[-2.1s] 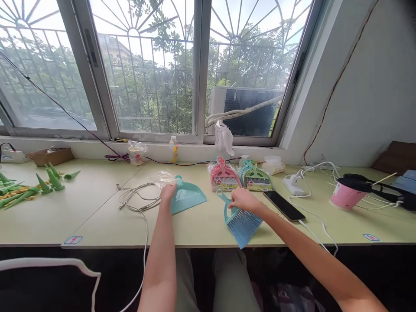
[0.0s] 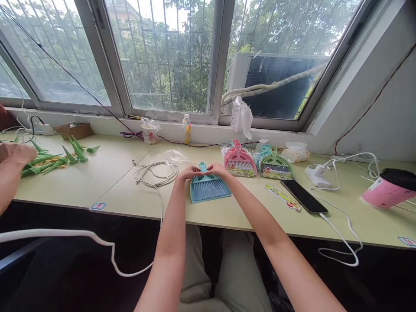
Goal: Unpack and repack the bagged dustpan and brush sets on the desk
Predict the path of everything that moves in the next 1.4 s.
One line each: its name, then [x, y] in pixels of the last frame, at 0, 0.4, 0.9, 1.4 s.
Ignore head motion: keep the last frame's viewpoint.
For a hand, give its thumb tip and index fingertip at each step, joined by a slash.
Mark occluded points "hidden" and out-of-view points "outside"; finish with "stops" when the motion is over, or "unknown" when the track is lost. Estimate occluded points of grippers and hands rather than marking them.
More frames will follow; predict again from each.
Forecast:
teal dustpan: [209, 185] [207, 182] [210, 171] [199, 154]
teal brush with blue bristles: [209, 185] [207, 182] [211, 173] [201, 154]
left hand: [206, 176]/[202, 173] [207, 170]/[204, 165] [208, 170]/[206, 167] [200, 157]/[196, 153]
right hand: [199, 175]/[205, 175] [201, 169]/[206, 167] [277, 187]/[269, 181] [280, 202]/[275, 194]

